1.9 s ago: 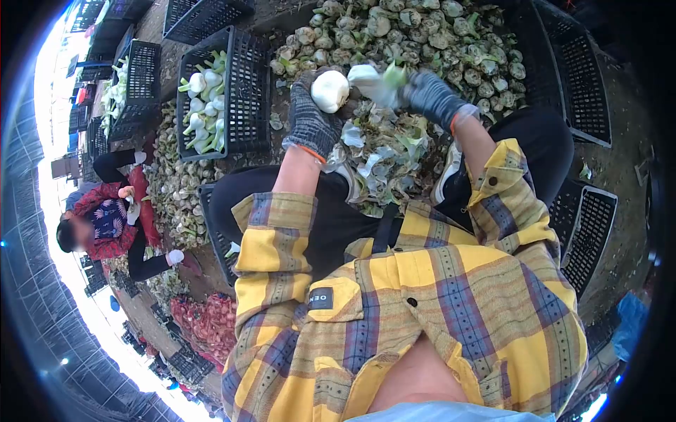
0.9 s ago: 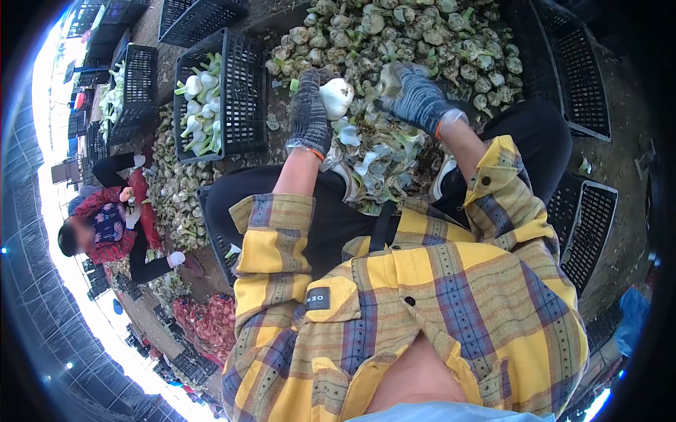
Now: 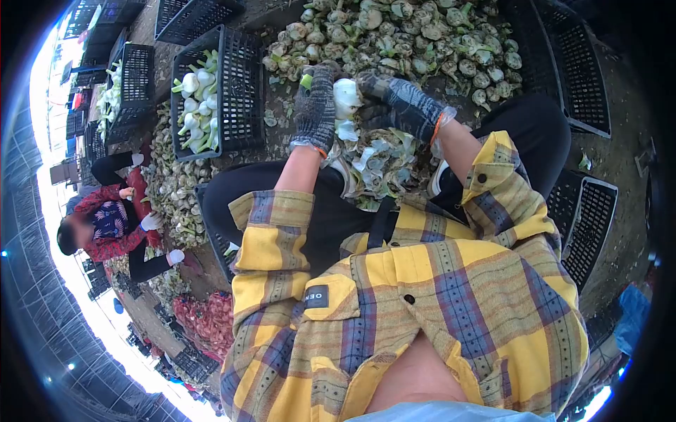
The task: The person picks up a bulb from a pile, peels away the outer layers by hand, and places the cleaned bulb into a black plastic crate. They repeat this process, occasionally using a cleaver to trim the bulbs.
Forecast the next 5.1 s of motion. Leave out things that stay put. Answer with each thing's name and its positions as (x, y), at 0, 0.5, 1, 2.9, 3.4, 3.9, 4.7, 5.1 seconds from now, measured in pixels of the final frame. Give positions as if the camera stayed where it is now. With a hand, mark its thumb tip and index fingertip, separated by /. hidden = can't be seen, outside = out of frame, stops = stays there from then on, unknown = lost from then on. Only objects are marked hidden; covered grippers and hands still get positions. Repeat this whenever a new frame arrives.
left hand: (323, 69)/(335, 69) (318, 68)/(336, 69) (318, 72)/(327, 77) (333, 89)/(339, 85) (311, 75)/(331, 77) (315, 74)/(330, 79) (321, 74)/(335, 78) (316, 77)/(334, 79)
right hand: (363, 88)/(357, 89) (367, 96)/(358, 96) (369, 90)/(373, 93) (359, 108)/(354, 88) (359, 117)/(353, 90) (355, 127)/(366, 125) (360, 93)/(348, 97) (365, 105)/(360, 83)

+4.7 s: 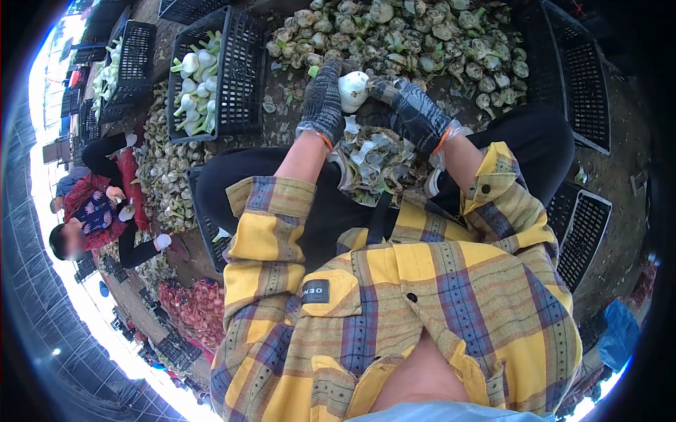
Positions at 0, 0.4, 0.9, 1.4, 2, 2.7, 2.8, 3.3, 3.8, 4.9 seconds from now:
large white garlic bulb: (353, 91) (345, 89) (349, 86) (353, 85) (357, 84) (360, 82) (380, 61) (418, 44) (432, 50) (371, 62)
left hand: (331, 62)/(344, 67) (325, 64)/(343, 68) (329, 61)/(343, 61) (335, 61)/(348, 68) (332, 57)/(351, 69) (345, 48)/(375, 55) (356, 39)/(378, 53) (436, 50)/(414, 31) (450, 59)/(424, 43) (389, 78)/(374, 54)
right hand: (371, 84)/(358, 86) (375, 97)/(371, 73) (375, 112)/(374, 94) (378, 129)/(370, 117) (381, 88)/(375, 77) (379, 100)/(386, 42) (392, 74)/(408, 33) (566, 36)/(557, 19) (591, 119)/(592, 123) (624, 96)/(616, 90)

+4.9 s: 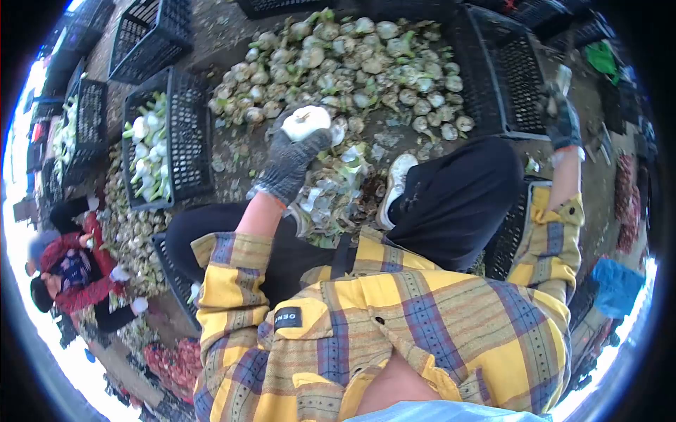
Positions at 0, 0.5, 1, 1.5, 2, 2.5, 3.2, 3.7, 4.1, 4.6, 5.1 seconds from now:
large white garlic bulb: (306, 123) (287, 142) (296, 150) (307, 156) (289, 163) hidden hidden hidden hidden hidden hidden
steel cleaver: (561, 80) (368, 49) (293, 181) (306, 187) (374, 83) (452, 35) hidden hidden hidden hidden hidden
garlic bulb with green stem: hidden hidden hidden hidden hidden hidden hidden hidden (366, 77) (318, 119) (315, 124)
left hand: (324, 136)/(309, 113) (310, 160)/(283, 126) (300, 165)/(309, 151) (302, 161)/(315, 150) (309, 180)/(299, 153) (143, 148)/(147, 139) (264, 104)/(272, 106) (282, 100)/(287, 98) (314, 99)/(301, 88) (307, 120)/(305, 103) (304, 115)/(297, 101)
right hand: (557, 86)/(549, 82) (403, 102)/(399, 92) (356, 190)/(347, 168) (360, 192)/(358, 165) (390, 123)/(395, 101) (457, 71)/(458, 72) (477, 60)/(485, 55) (428, 74)/(426, 68) (382, 66)/(382, 55) (321, 107)/(324, 107) (317, 118)/(320, 120)

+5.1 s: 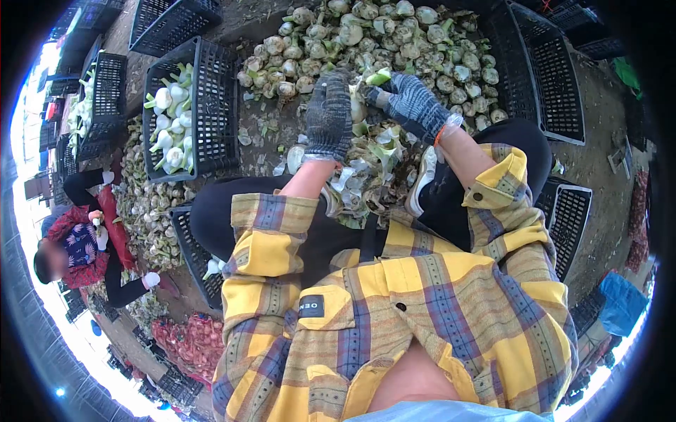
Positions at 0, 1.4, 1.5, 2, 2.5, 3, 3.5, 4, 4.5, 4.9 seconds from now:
garlic bulb with green stem: (359, 100) (362, 91) (351, 90) (358, 89) (345, 98) (332, 97) (325, 104) (346, 111) stops
left hand: (346, 90)/(339, 75) (347, 80)/(361, 86) (351, 84)/(357, 85) (344, 82)/(353, 83) (329, 77)/(345, 85) (315, 81)/(332, 81) (284, 76)/(309, 76) (347, 97)/(336, 82) (331, 79)/(325, 85) (336, 80)/(324, 84)
right hand: (364, 93)/(364, 97) (380, 82)/(381, 80) (379, 83)/(378, 82) (384, 77)/(372, 79) (377, 91)/(369, 85) (404, 65)/(387, 63) (364, 120)/(368, 109) (363, 110)/(364, 103) (361, 107)/(367, 97) (353, 111)/(359, 109)

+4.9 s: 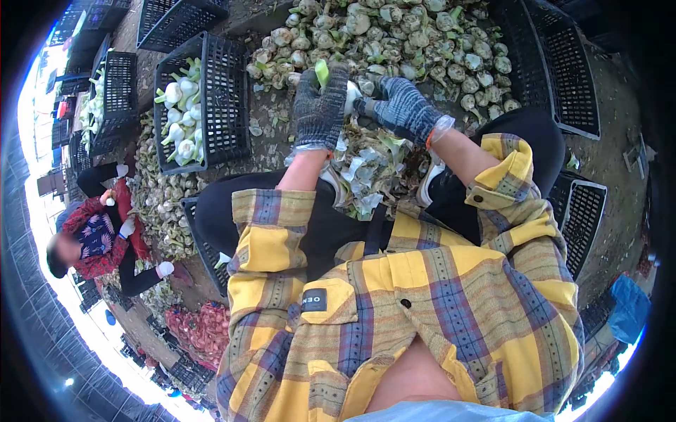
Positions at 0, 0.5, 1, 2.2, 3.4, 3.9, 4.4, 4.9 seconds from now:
garlic bulb with green stem: (350, 98) (343, 95) (332, 92) (206, 110) hidden hidden hidden hidden
small garlic bulb with green stem: hidden hidden hidden hidden hidden (363, 79) (364, 93) (355, 95)
left hand: (337, 70)/(326, 75) (320, 67)/(336, 70) (314, 75)/(328, 75) (194, 114)/(202, 103) (326, 81)/(319, 78) (363, 75)/(352, 65) (344, 86)/(344, 71) (339, 85)/(357, 84)
right hand: (356, 102)/(364, 99) (363, 86)/(355, 84) (393, 62)/(386, 61) (372, 157)/(368, 141) (379, 126)/(385, 115) (370, 101)/(371, 84) (373, 87)/(390, 96) (372, 94)/(380, 87)

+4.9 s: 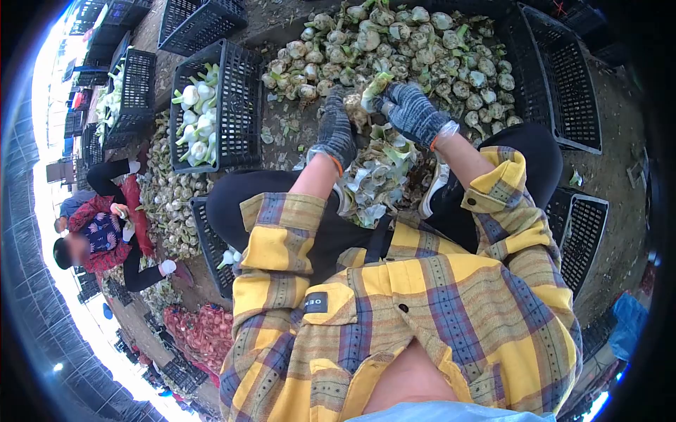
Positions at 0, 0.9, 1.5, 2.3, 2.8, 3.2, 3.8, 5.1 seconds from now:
small garlic bulb with green stem: (360, 107) (369, 100) (371, 99) (327, 101) (354, 116) (358, 114) (362, 114) (196, 105)
pale green outer garlic peel: hidden hidden (388, 77) (396, 72) (377, 114) (378, 106) (387, 97) hidden
left hand: (346, 96)/(362, 97) (351, 90)/(371, 96) (352, 98)/(351, 102) (306, 86)/(330, 92) (342, 88)/(351, 84) (352, 90)/(352, 87) (353, 93)/(349, 88) (181, 105)/(194, 90)
right hand: (375, 106)/(383, 99) (385, 85)/(379, 91) (392, 98)/(393, 97) (408, 69)/(396, 65) (371, 98)/(369, 102) (376, 121)/(374, 107) (376, 111)/(396, 102) (378, 149)/(378, 128)

